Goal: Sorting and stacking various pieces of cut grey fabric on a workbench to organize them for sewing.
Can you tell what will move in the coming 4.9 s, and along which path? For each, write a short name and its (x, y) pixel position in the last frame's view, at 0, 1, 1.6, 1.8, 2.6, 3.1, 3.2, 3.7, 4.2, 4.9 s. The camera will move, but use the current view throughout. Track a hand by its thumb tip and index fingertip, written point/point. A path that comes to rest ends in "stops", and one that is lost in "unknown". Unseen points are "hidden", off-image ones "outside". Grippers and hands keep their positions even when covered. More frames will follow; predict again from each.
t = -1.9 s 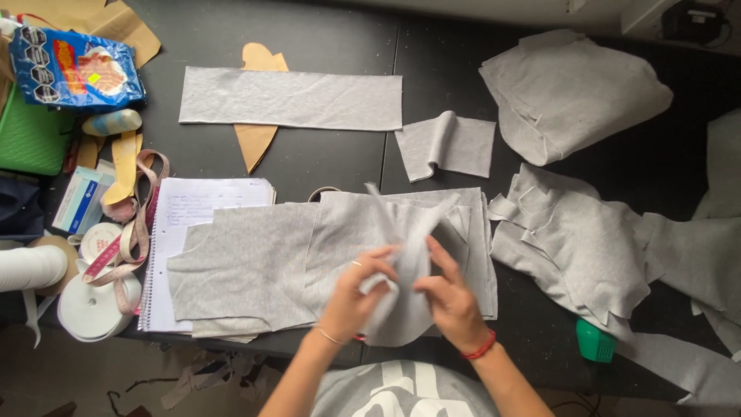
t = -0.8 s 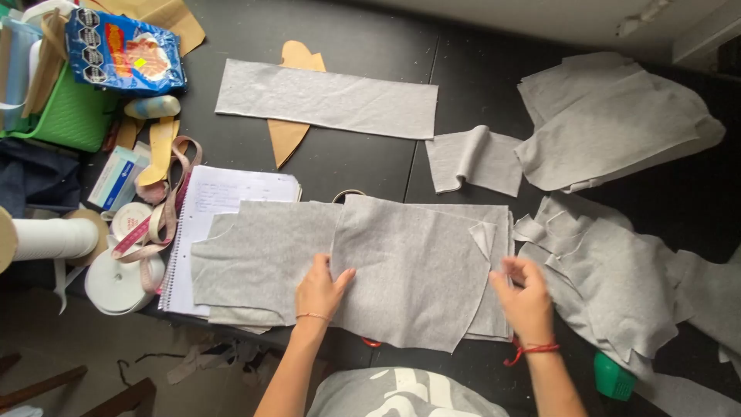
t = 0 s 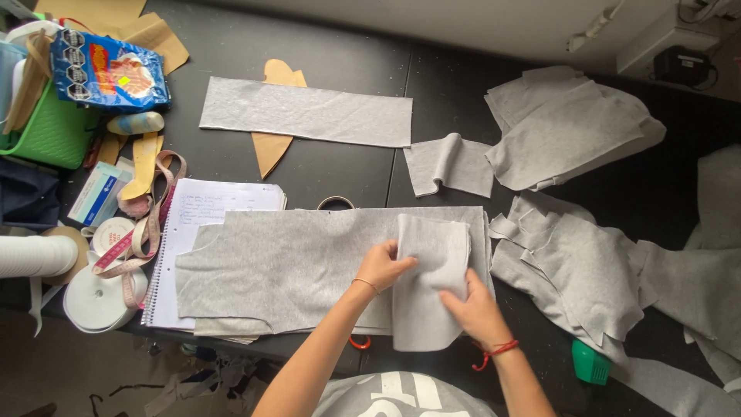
grey fabric piece with curved edge: (431, 278) (407, 270) (407, 270) (407, 270) (407, 270) (407, 270) (407, 270) (407, 270) (407, 270) hidden
notched grey fabric piece: (585, 278) (585, 278) (583, 269) (581, 267) (432, 330) (369, 271) stops
wide grey fabric panel: hidden hidden hidden hidden hidden hidden hidden (578, 255) (638, 268) hidden
bunch of small grey fabric pieces: (544, 249) (544, 249) (544, 249) (544, 249) (544, 249) (544, 249) (544, 249) (583, 234) (601, 237) (722, 289)
left hand: (411, 262)/(400, 262) (333, 293)/(310, 275) (347, 285)/(349, 266) (361, 281)/(369, 269) (413, 323)/(443, 307) (351, 273)/(339, 247) (381, 276)/(381, 256) (522, 270)/(503, 255) (569, 261)/(566, 253) (610, 334)/(626, 312)
right hand: (442, 293)/(447, 274) (533, 261)/(534, 248) (600, 236)/(605, 227) (608, 234)/(609, 226) (469, 347)/(468, 325) (573, 280)/(620, 256) (570, 294)/(596, 260) (572, 252)/(568, 243) (587, 253)/(590, 237) (732, 268)/outside

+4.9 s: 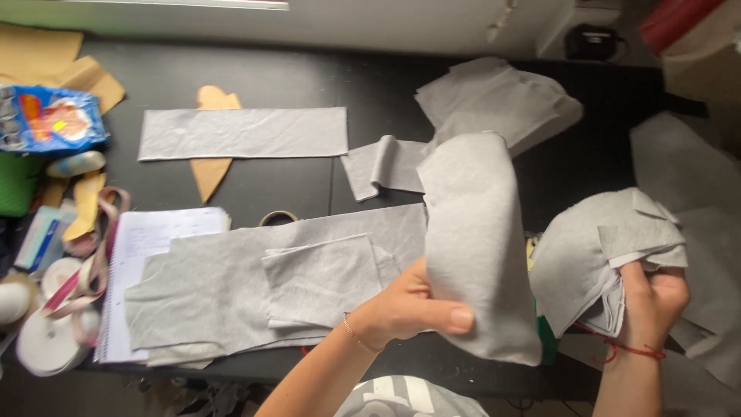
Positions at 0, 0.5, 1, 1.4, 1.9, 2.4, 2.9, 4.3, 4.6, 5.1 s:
wide grey fabric panel: (477, 243) (337, 256) (309, 266) (317, 271) (299, 240) stops
bunch of small grey fabric pieces: (604, 257) (481, 262) (473, 268) (479, 276) (457, 296) (372, 288) (385, 291) stops
small grey fabric rectangle: (382, 167) (382, 167) (382, 167) (382, 167) (382, 167) (382, 167) (388, 168) (443, 201) (458, 221) (458, 221)
long grey fabric strip: hidden hidden hidden hidden hidden (330, 289) (332, 286) (331, 279) (337, 288) (371, 320)
left hand: (464, 316)/(484, 293) (329, 296)/(308, 308) (269, 338)/(282, 320) (262, 309)/(240, 274) (321, 322)/(324, 301) (309, 296)/(292, 305) (313, 296)/(304, 301) (321, 302)/(328, 301) (330, 303)/(338, 302) (335, 325)/(341, 314)
right hand: (617, 236)/(642, 222) (521, 244)/(537, 228) (504, 257)/(523, 241) (505, 264)/(519, 249) (485, 287)/(487, 270) (408, 310)/(419, 286) (413, 189)/(417, 190) (476, 210)/(476, 196) (441, 266)/(448, 240) (425, 328)/(437, 322)

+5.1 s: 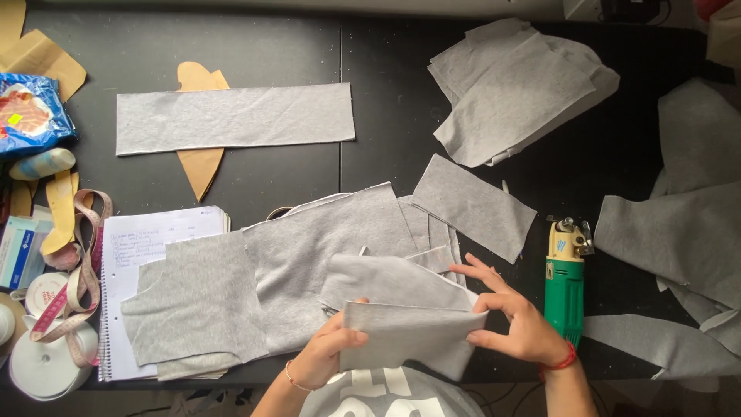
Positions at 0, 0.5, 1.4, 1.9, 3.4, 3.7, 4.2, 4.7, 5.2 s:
bunch of small grey fabric pieces: (394, 280) (394, 280) (394, 280) (394, 280) (401, 308) (393, 322) (385, 309) (337, 287) (337, 274)
long grey fabric strip: (411, 338) (382, 355) (248, 179) (236, 175) (300, 288) stops
left hand: (366, 339)/(369, 325) (297, 329)/(314, 300) (130, 172)/(121, 170) (128, 174)/(114, 173) (367, 327)/(365, 336) (364, 359)/(365, 362) (330, 316)/(330, 313) (291, 301)/(284, 278) (314, 305)/(315, 312)
right hand: (464, 337)/(479, 331) (463, 374)/(467, 348) (348, 168)/(356, 157) (344, 161)/(357, 159) (359, 302)/(357, 295) (372, 305)/(368, 301) (444, 317)/(437, 321) (465, 301)/(477, 296) (319, 325)/(310, 271)

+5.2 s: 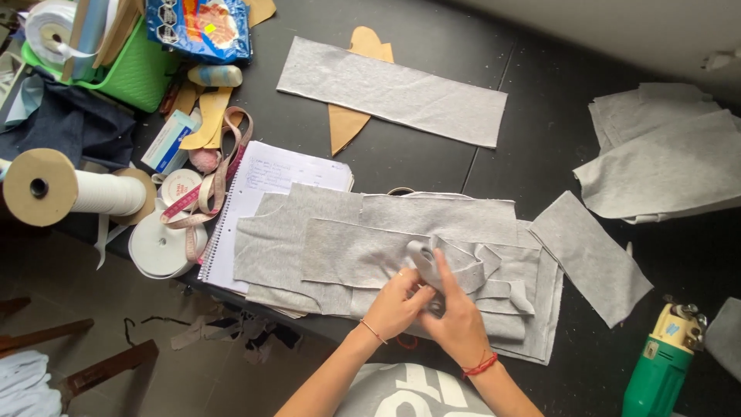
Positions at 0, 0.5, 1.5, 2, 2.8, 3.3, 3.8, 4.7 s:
notched grey fabric piece: hidden hidden hidden (427, 279) (413, 282) (410, 279) hidden hidden
wide grey fabric panel: (438, 220) (438, 220) (432, 252) (524, 260) (464, 255) (473, 256) (441, 262) hidden
stack of large grey fabric panels: (287, 246) (287, 246) (287, 246) (287, 246) (287, 246) (287, 246) (287, 246) (489, 287)
left hand: (426, 288)/(423, 295) (334, 258)/(300, 242) (393, 296)/(380, 312) (378, 292)/(370, 286) (420, 256)/(409, 257) (382, 295)/(371, 292) (342, 265)/(344, 264) (503, 348)/(472, 294)
right hand: (424, 308)/(440, 256) (436, 287)/(442, 259) (395, 323)/(415, 290) (548, 277)/(549, 263) (464, 294)/(476, 275) (463, 282)/(479, 288) (403, 329)/(388, 298) (559, 313)/(529, 298)

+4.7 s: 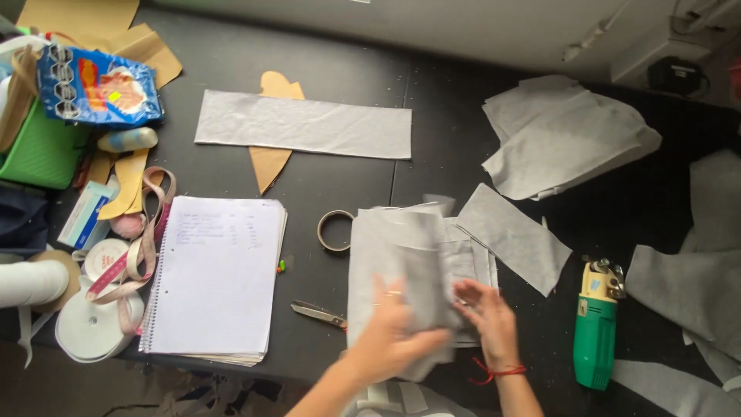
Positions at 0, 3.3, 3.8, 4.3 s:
small grey fabric rectangle: (513, 237) (502, 234) (445, 125) (362, 121)
stack of large grey fabric panels: (411, 284) hidden hidden (339, 219)
right hand: (487, 292)/(463, 285) (504, 226)/(526, 213) (462, 138)/(473, 135) (439, 249)/(425, 282)

